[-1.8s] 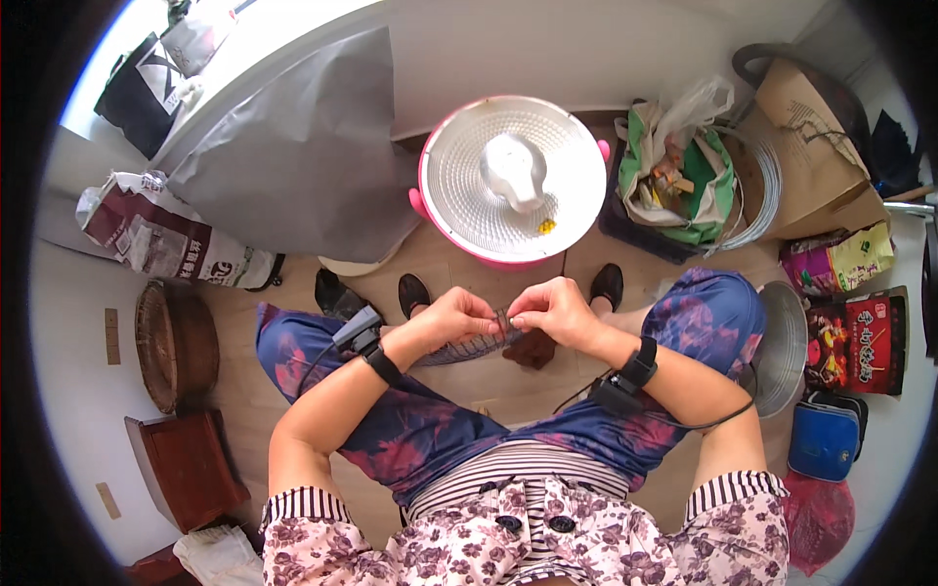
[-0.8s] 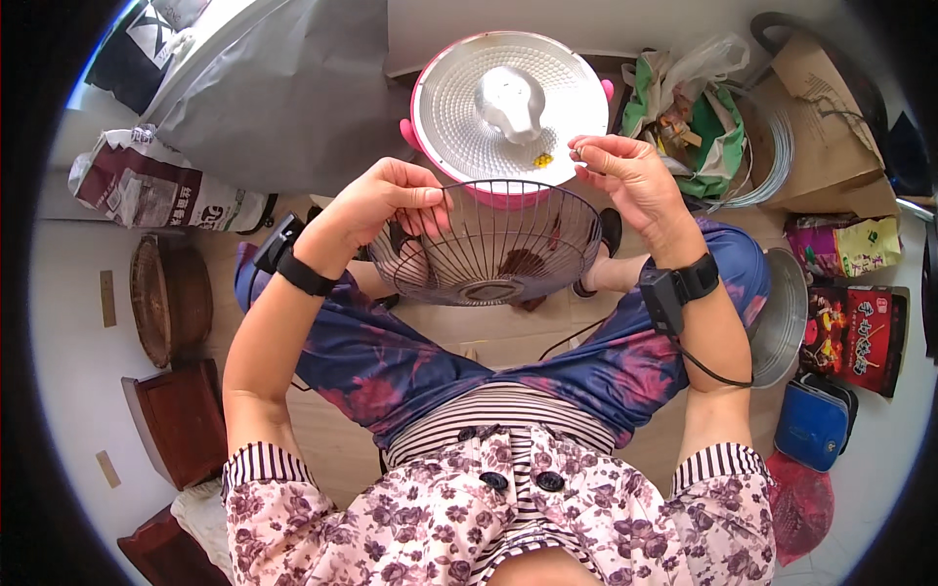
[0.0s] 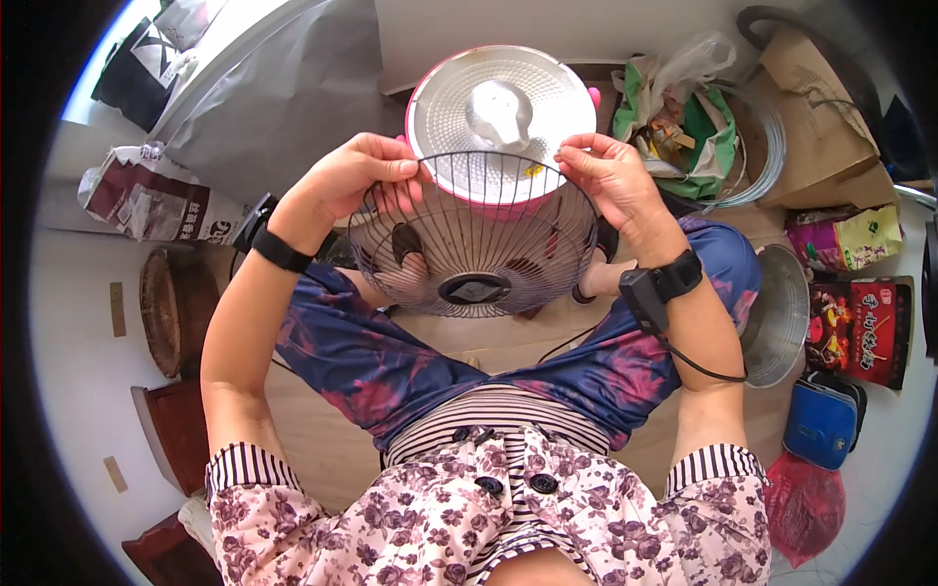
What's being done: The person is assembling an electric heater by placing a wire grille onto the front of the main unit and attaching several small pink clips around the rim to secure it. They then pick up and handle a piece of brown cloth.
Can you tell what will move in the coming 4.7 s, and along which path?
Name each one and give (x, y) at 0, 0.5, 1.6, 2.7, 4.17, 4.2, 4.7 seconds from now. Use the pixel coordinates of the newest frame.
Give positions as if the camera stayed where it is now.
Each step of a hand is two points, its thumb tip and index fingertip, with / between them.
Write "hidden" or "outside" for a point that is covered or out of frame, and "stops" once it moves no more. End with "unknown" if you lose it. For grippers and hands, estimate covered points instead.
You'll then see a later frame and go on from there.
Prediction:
round wire grille: (473, 243) (466, 234) (476, 227) (507, 139) (514, 145) (510, 146) (502, 137)
small metal clip: (558, 157) (553, 150) (550, 108) (594, 94) (599, 93) (597, 92) (562, 96)
left hand: (417, 159)/(423, 173) (438, 176)/(452, 176) (424, 131)/(435, 142) (450, 58)/(460, 62) (457, 64)/(450, 70) (456, 64)/(450, 70) (451, 55)/(447, 63)
right hand: (567, 147)/(564, 140) (567, 146)/(563, 141) (559, 103)/(556, 93) (600, 88)/(601, 88) (600, 85)/(601, 85) (600, 84)/(602, 84) (567, 85)/(566, 86)

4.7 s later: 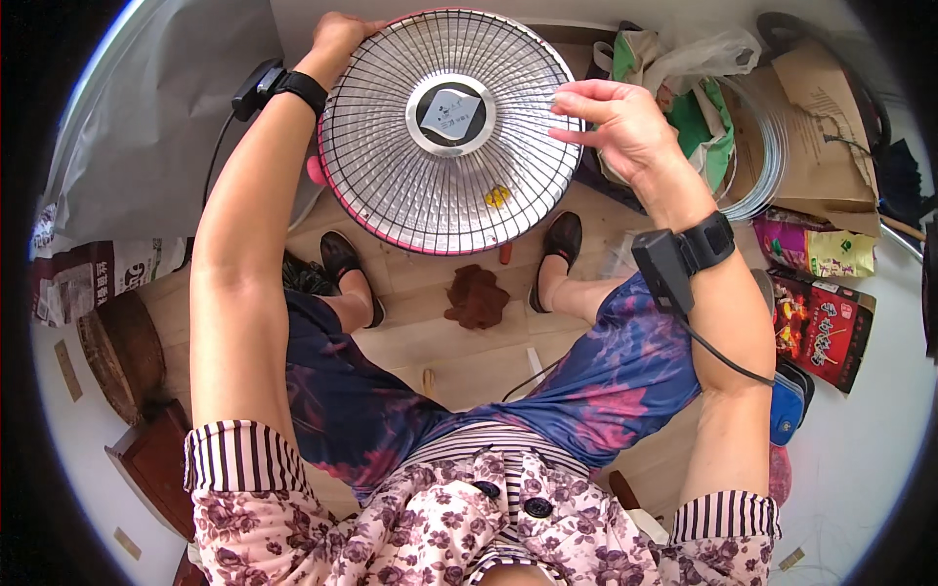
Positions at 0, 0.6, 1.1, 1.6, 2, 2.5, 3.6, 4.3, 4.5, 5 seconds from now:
small metal clip: (553, 104) (519, 132) (522, 127) (533, 115) (549, 118) (542, 117) (545, 115) (586, 96) (581, 97) (576, 98)
left hand: (384, 18)/(378, 28) (387, 19)/(380, 27) (327, 1)/outside (306, 116)/(313, 108) (383, 181)/(356, 146) (380, 178)/(360, 143) (307, 123)/(306, 120) (359, 138)/(332, 131) (355, 137)/(335, 127) (350, 138)/(333, 124)
right hand: (564, 90)/(558, 88) (525, 129)/(522, 123) (523, 119)/(521, 116) (538, 105)/(534, 100) (548, 106)/(547, 101) (545, 111)/(543, 106) (545, 104)/(545, 101) (590, 82)/(587, 78) (585, 85)/(584, 81) (583, 88)/(579, 84)

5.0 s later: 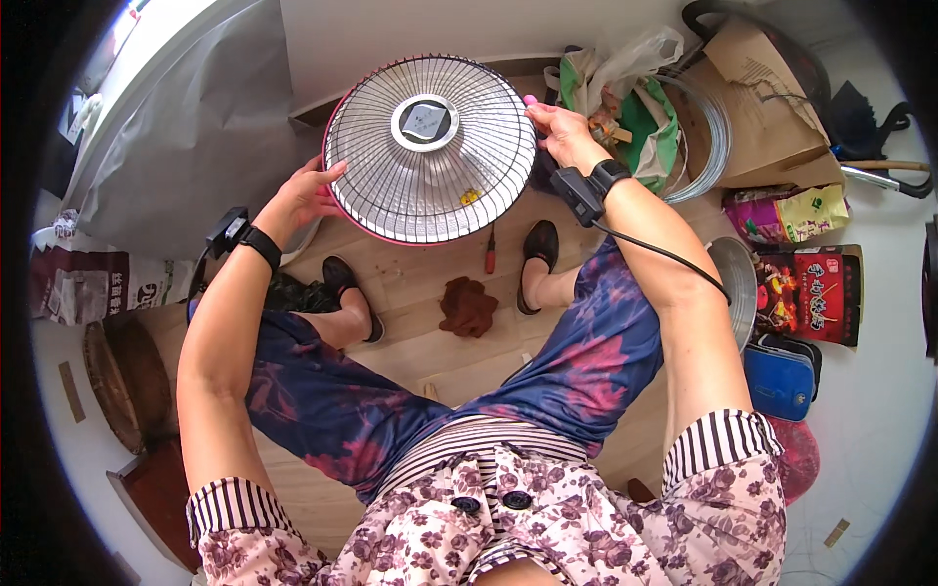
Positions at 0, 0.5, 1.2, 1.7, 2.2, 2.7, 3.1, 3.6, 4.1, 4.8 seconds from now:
round wire grille: (428, 144) (436, 180) (433, 201) stops
pink electric heater with silver reflector: (428, 151) (435, 190) (432, 209) (432, 208) (432, 201) stops
small metal clip: (526, 111) (538, 153) (533, 171) (469, 199) (462, 239) (457, 213) (484, 169) (499, 151) stops
left hand: (344, 160)/(329, 154) (351, 195)/(341, 184) (354, 220)/(329, 191) (364, 129)/(337, 132) (389, 159)/(358, 121) unknown
right hand: (530, 102)/(527, 100) (541, 145)/(537, 146) (533, 159)/(531, 160) (478, 183)/(475, 181) (464, 236)/(463, 232) (461, 213)/(460, 210) (487, 165)/(487, 163) (501, 142)/(501, 142) (509, 138)/(507, 138) (506, 136)/(505, 136)

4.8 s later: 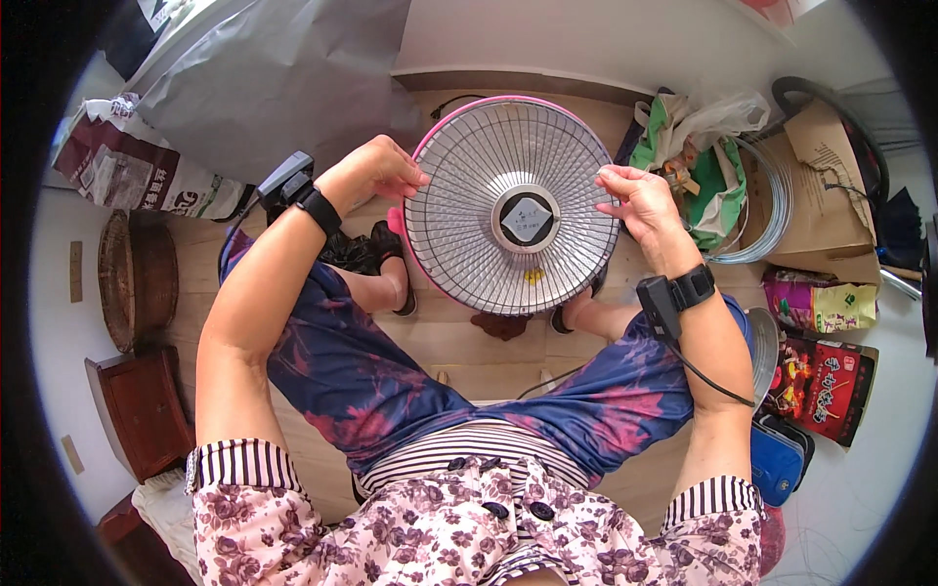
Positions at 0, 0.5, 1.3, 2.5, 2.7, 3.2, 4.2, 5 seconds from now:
small metal clip: (599, 176) (600, 176) (597, 178) (597, 177) (597, 175) (598, 176) (596, 182) (562, 134)
left hand: (428, 177)/(421, 175) (431, 171)/(425, 173) (430, 168)/(421, 169) (431, 166)/(421, 169) (432, 163)/(422, 165) (433, 164)/(420, 163) (484, 127)/(464, 108) (481, 134)/(463, 112)
right hand: (605, 167)/(603, 166) (605, 168)/(603, 165) (603, 168)/(601, 165) (603, 169)/(601, 166) (603, 167)/(600, 163) (605, 167)/(603, 163) (601, 172)/(599, 169) (570, 122)/(566, 121)

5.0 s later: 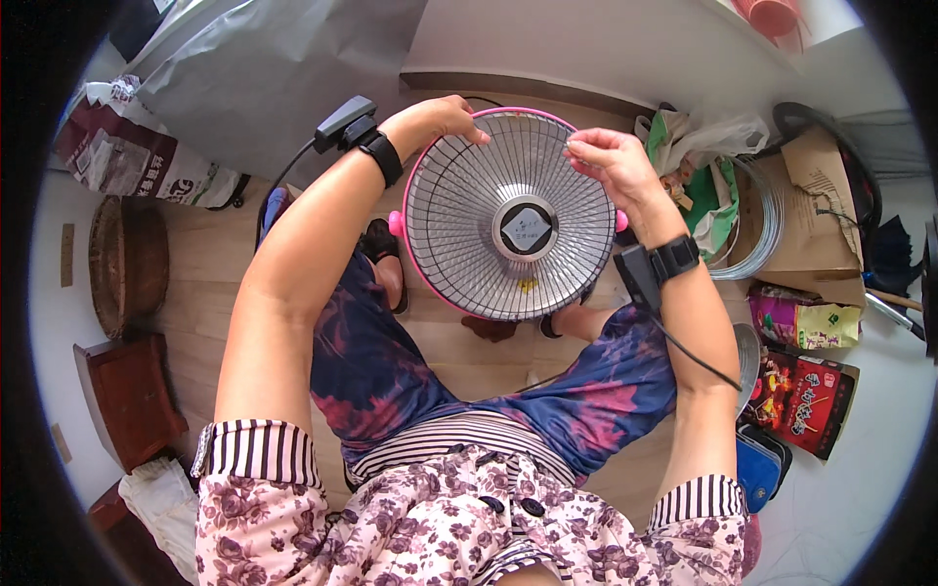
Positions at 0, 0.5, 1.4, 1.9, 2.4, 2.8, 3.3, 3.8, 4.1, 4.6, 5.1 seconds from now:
small metal clip: (567, 148) (525, 111) (531, 103) (531, 102) (530, 108) (530, 111) (531, 117) (523, 121) (521, 123) (534, 112) (562, 97)
left hand: (486, 141)/(468, 116) (506, 80)/(507, 81) (527, 101)/(524, 98) (524, 102)/(524, 98) (524, 103)/(526, 96) (522, 105)/(524, 102) (505, 122)/(502, 116) (497, 120)/(495, 114) stops
right hand: (576, 138)/(572, 136) (525, 101)/(524, 101) (538, 97)/(534, 95) (540, 97)/(535, 96) (535, 99)/(535, 96) (533, 104)/(536, 101) (533, 111)/(533, 107) (529, 116)/(528, 110) (524, 117)/(526, 114) (538, 106)/(538, 102) (566, 91)/(566, 88)

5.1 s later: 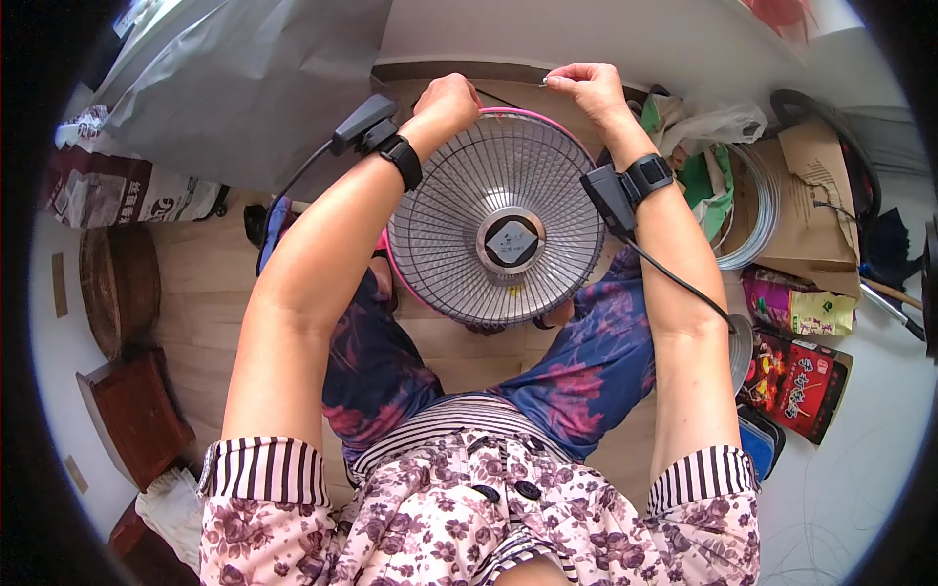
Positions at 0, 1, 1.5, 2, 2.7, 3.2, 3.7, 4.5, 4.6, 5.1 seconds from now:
small metal clip: (544, 82) (582, 76) (587, 68) (585, 66) (576, 78) (507, 98) (500, 92) (503, 93) stops
left hand: (473, 108)/(474, 104) (472, 108)/(471, 102) (469, 108)/(467, 100) (465, 105)/(462, 98) (470, 109)/(464, 103) (477, 97)/(471, 93) (497, 74)/(497, 78) (496, 92)/(497, 82) (497, 92)/(497, 79) (505, 87)/(502, 52)
right hand: (548, 77)/(548, 73) (588, 69)/(586, 66) (591, 63)/(589, 60) (588, 61)/(586, 59) (583, 72)/(580, 70) (510, 93)/(511, 90) (505, 86)/(506, 86) stops

